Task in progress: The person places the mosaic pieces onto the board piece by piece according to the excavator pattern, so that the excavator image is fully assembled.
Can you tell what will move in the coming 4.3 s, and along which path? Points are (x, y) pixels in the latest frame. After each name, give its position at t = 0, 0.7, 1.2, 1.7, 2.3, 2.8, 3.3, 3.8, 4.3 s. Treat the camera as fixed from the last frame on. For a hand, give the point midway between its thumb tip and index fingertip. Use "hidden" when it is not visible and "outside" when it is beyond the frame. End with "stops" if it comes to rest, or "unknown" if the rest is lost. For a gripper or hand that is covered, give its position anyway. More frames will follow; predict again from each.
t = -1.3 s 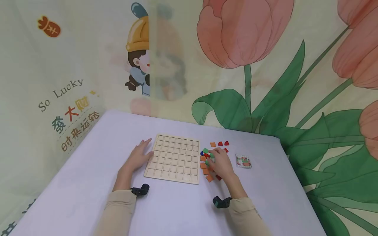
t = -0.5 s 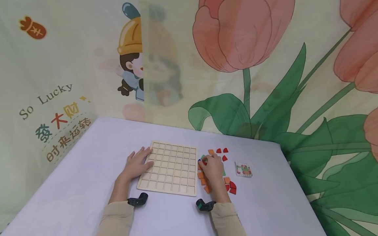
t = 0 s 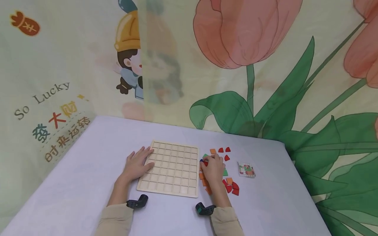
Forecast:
right hand: (201, 161) (198, 161) (195, 161) (195, 159) (192, 160) (193, 161) (193, 163) (201, 160) (219, 158)

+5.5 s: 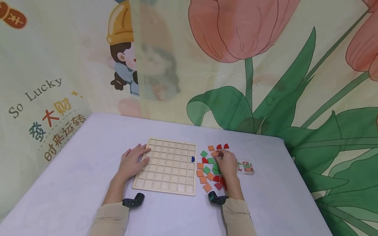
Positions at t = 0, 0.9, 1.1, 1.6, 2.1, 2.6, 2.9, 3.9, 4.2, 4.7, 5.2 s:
orange square tile: (214, 154) (191, 164) stops
green square tile: (204, 154) (204, 154) (204, 154) (204, 154) (204, 154) (204, 154) (204, 154) (204, 152) (203, 151) (185, 157) (184, 158)
right hand: (214, 154) (191, 163) (190, 164) (191, 165) (202, 151) (208, 148) (203, 152) (201, 152) (200, 150) (184, 155) (183, 156)

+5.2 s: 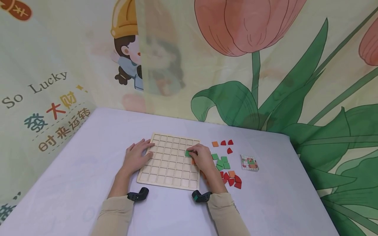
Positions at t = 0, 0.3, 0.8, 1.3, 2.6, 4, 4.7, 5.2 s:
green square tile: (215, 157) (215, 157) (215, 157) (215, 157) (212, 151) (187, 160) stops
right hand: (187, 152) (187, 152) (190, 152) (210, 154) (211, 150) (186, 159) (189, 158) (223, 158)

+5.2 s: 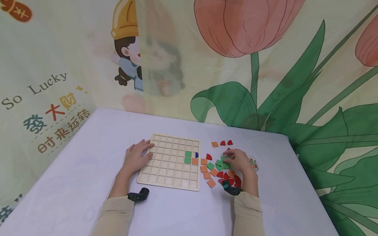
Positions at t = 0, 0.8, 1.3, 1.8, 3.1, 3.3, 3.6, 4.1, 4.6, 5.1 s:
green square tile: (224, 158) (224, 158) (203, 151) (181, 157) stops
green square tile: (219, 163) (219, 163) (219, 163) (219, 163) (219, 163) (219, 163) (219, 163) (218, 162) (216, 156) (179, 155)
right hand: (223, 158) (223, 158) (203, 150) (181, 156) (183, 157) (199, 154) (217, 160) (218, 163) (215, 155) (180, 153)

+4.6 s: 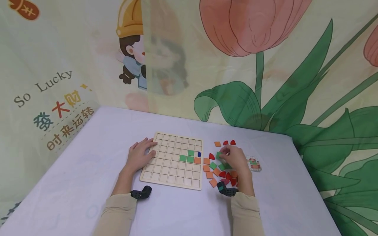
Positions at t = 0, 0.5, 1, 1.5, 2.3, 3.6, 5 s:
green square tile: (219, 156) (182, 154) (176, 156) stops
green square tile: (213, 165) (213, 165) (213, 165) (213, 165) (213, 165) (213, 163) (176, 150)
right hand: (218, 155) (183, 152) (176, 156) (176, 156) (179, 156) (212, 165) (175, 148)

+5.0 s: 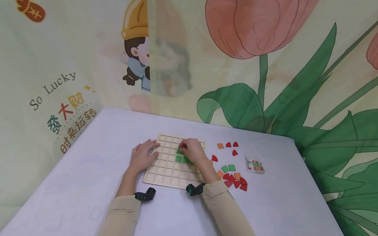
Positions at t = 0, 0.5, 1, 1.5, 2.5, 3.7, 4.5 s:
red quarter-circle tile: (214, 159) (214, 159) (214, 159) (214, 159) (214, 155) (193, 149) (187, 154)
right hand: (178, 149) (178, 151) (184, 149) (214, 154) (213, 154) (189, 150) (187, 152)

